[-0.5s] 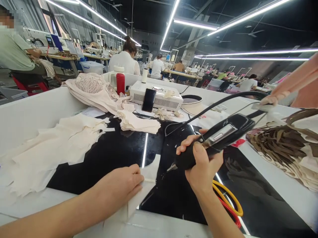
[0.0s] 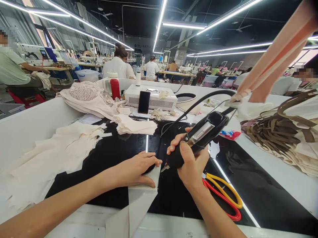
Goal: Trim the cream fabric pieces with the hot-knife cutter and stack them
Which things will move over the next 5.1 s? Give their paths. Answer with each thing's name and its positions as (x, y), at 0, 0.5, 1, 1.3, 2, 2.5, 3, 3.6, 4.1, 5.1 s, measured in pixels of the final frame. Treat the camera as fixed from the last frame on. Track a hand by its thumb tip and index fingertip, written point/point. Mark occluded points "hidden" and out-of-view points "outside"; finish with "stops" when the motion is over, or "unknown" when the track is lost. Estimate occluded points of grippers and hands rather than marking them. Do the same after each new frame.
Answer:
black hot-knife cutter: (198, 139) (198, 138) (198, 139) (198, 140) (195, 140) (195, 138) (198, 143) (204, 146) (201, 148) (200, 148)
cream fabric piece: (140, 195) (140, 196) (139, 197) (139, 197) (137, 199) (138, 200) (138, 199) (138, 199) (137, 200) (136, 202)
left hand: (155, 188)/(160, 168) (155, 193)/(160, 171) (153, 194)/(156, 174) (153, 193)/(156, 174) (149, 194)/(157, 175) (151, 196)/(158, 175) (151, 196)/(157, 176) (151, 195)/(159, 174) (148, 194)/(157, 171) (150, 194)/(156, 186)
right hand: (179, 140)/(187, 132) (177, 141)/(185, 131) (177, 140)/(187, 131) (176, 141)/(186, 132) (174, 143)/(184, 133) (173, 142)/(181, 132) (174, 146)/(183, 136) (179, 153)/(185, 140) (176, 154)/(184, 141) (173, 154)/(181, 141)

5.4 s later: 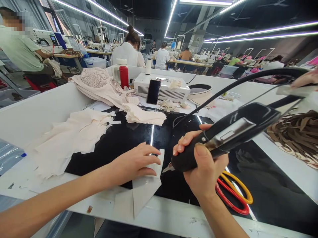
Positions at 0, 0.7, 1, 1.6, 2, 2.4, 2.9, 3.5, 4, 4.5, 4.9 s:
black hot-knife cutter: (225, 136) (224, 133) (222, 129) (227, 139) (233, 149) (230, 163) (207, 129) (190, 120) (198, 125) (209, 127) (215, 130)
cream fabric piece: (143, 184) (148, 169) (146, 172) (152, 176) (152, 178) stops
left hand: (156, 175)/(158, 166) (143, 173)/(149, 178) (127, 169)/(140, 179) (143, 171)/(153, 171) (147, 161)/(158, 160) (141, 161)/(152, 164) (145, 165)/(153, 165) (145, 164)/(153, 167) (143, 165)/(152, 168) (143, 164)/(152, 167) (149, 173)/(155, 176)
right hand: (193, 140)/(201, 128) (190, 137)/(201, 126) (191, 135)/(201, 123) (197, 146)/(204, 132) (202, 156)/(206, 138) (213, 168)/(214, 147) (187, 131)/(196, 121) (171, 124)/(180, 116) (176, 129)/(186, 120) (181, 131)/(191, 123) (186, 136)/(196, 126)

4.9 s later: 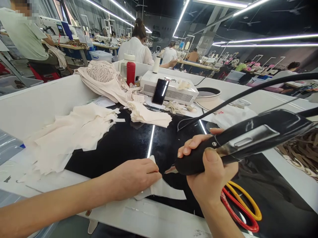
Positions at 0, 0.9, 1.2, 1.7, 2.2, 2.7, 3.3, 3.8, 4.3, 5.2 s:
black hot-knife cutter: hidden hidden hidden hidden hidden hidden hidden (271, 145) (246, 147) (246, 147)
cream fabric piece: (153, 184) (149, 183) (149, 180) (138, 173) (139, 176) (139, 173) (140, 173) (152, 184) (143, 176) (152, 114)
left hand: (152, 177)/(157, 180) (145, 179)/(155, 182) (151, 180)/(161, 184) (156, 190)/(165, 193) (156, 194)/(167, 195) (158, 192)/(168, 190) (158, 192)/(166, 191) (160, 177)/(158, 178) (162, 147)/(163, 150) (144, 100)/(142, 98)
right hand: (203, 144)/(212, 133) (194, 148)/(203, 135) (229, 168)/(236, 150) (231, 183)/(243, 163) (224, 172)/(234, 154) (211, 161)/(220, 147) (196, 151)/(207, 141) (219, 150)/(235, 139) (155, 178)/(157, 161) (166, 108)/(169, 106)

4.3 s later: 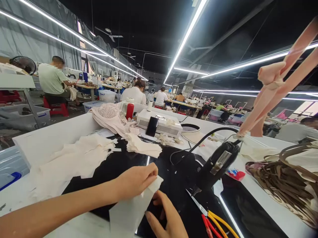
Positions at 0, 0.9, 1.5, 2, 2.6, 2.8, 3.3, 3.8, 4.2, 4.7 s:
cream fabric piece: (134, 208) (146, 144) (145, 148) stops
cream fabric piece: hidden hidden hidden (90, 156) (89, 155) (87, 154) (123, 190) (122, 191) (123, 189) (144, 188)
left hand: (153, 176)/(153, 179) (140, 132)/(139, 130) (111, 134)/(109, 132) (89, 147)/(86, 143) (87, 145)/(85, 142) (87, 142)/(86, 142) (124, 166)/(127, 163) (137, 173)/(129, 176) (134, 167)/(125, 175) (146, 204)/(143, 192)
right hand: (145, 213)/(149, 193) (159, 140)/(161, 138) (155, 149)/(156, 146) (146, 160)/(146, 159) (139, 173)/(138, 172) (137, 175)/(137, 176) (128, 183)/(125, 166) (127, 186)/(127, 194) (122, 200)/(133, 208) (154, 174)/(145, 170)

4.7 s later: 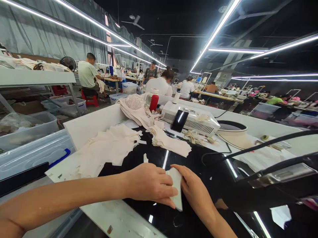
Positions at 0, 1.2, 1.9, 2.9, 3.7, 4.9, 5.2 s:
black hot-knife cutter: (276, 185) hidden (297, 213) (269, 206) (258, 205) (256, 205) (255, 202)
left hand: (176, 207)/(171, 191) (171, 212)/(174, 208) (181, 214)/(179, 218) (184, 219)/(182, 220) (176, 215)/(182, 226) stops

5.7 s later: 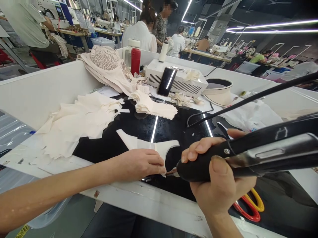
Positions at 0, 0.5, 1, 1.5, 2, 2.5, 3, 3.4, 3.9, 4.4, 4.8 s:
black hot-knife cutter: (251, 151) (254, 149) (254, 149) (294, 155) (293, 150) (291, 149) (289, 149) (285, 150) (297, 159) (270, 157) (285, 157)
cream fabric piece: (151, 147) (151, 148) (150, 148) (147, 163) (144, 168) stops
left hand: (160, 170)/(166, 174) (156, 167)/(165, 174) (157, 168)/(165, 174) (149, 179)/(158, 189) (173, 177)/(179, 177) (168, 174)/(175, 168) (167, 173)/(174, 167) (168, 172)/(175, 168) (169, 172)/(176, 169) (169, 170)/(169, 170) (161, 166)/(166, 169)
right hand: (207, 152)/(230, 134) (207, 149)/(229, 132) (205, 148)/(227, 131) (228, 153)/(251, 134) (237, 146)/(257, 133) (232, 147)/(256, 134) (230, 145)/(253, 133) (226, 145)/(255, 133) (236, 154)/(258, 138) (226, 152)/(243, 140) (231, 154)/(252, 140)

